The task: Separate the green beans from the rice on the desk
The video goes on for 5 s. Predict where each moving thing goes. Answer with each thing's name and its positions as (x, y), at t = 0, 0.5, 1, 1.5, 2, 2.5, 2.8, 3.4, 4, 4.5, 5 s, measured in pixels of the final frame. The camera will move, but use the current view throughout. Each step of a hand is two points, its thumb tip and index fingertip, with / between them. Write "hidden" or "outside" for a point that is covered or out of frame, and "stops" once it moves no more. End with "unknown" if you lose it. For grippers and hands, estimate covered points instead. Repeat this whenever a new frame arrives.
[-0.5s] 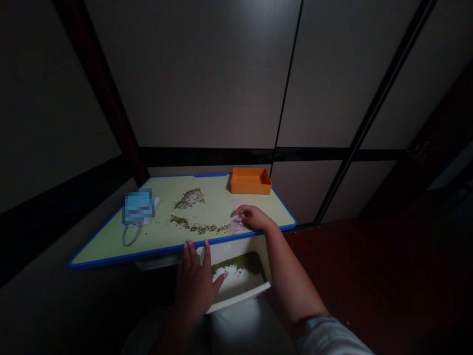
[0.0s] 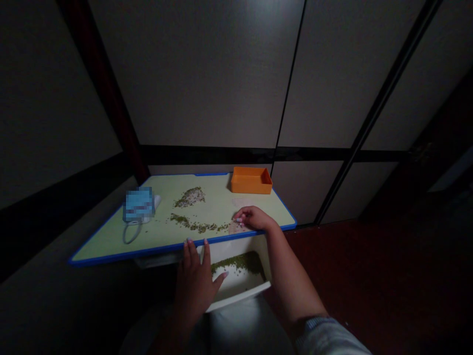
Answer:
right hand: (239, 223)/(235, 222) (241, 216)/(240, 217) (243, 214)/(241, 214) (240, 213)/(238, 213) (240, 215)/(237, 216) (238, 214)/(236, 214) (240, 214)/(237, 215) (242, 211)/(240, 212) (240, 213)/(238, 215) stops

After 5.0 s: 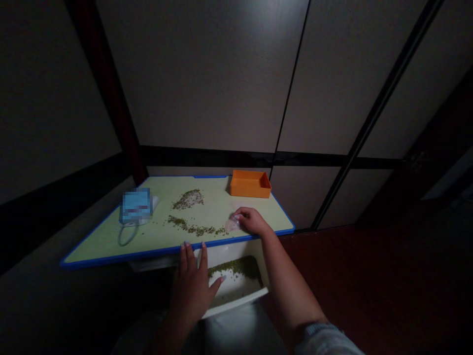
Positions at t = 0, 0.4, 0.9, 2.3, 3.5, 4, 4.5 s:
right hand: (237, 218)/(234, 219) (236, 218)/(232, 219) (235, 220)/(232, 221) (235, 221)/(234, 222) (232, 225)/(232, 225) stops

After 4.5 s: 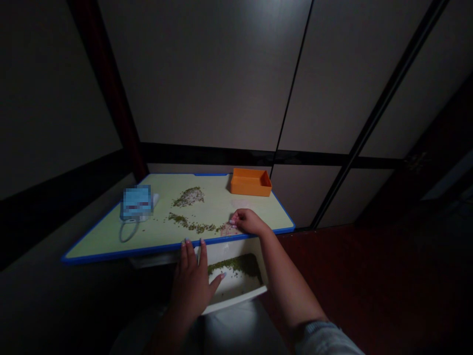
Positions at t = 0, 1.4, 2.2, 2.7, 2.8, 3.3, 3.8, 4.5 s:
translucent pink plastic scraper: (229, 228) (228, 227) (231, 221) (235, 214) (237, 214) (223, 214) (220, 219) (237, 219)
right hand: (233, 224)/(232, 223) (231, 223)/(233, 222) (236, 217)/(237, 217) (242, 209)/(243, 211) (243, 209)/(244, 211) (230, 209)/(228, 209) (227, 212)/(225, 212) (242, 214)/(243, 214)

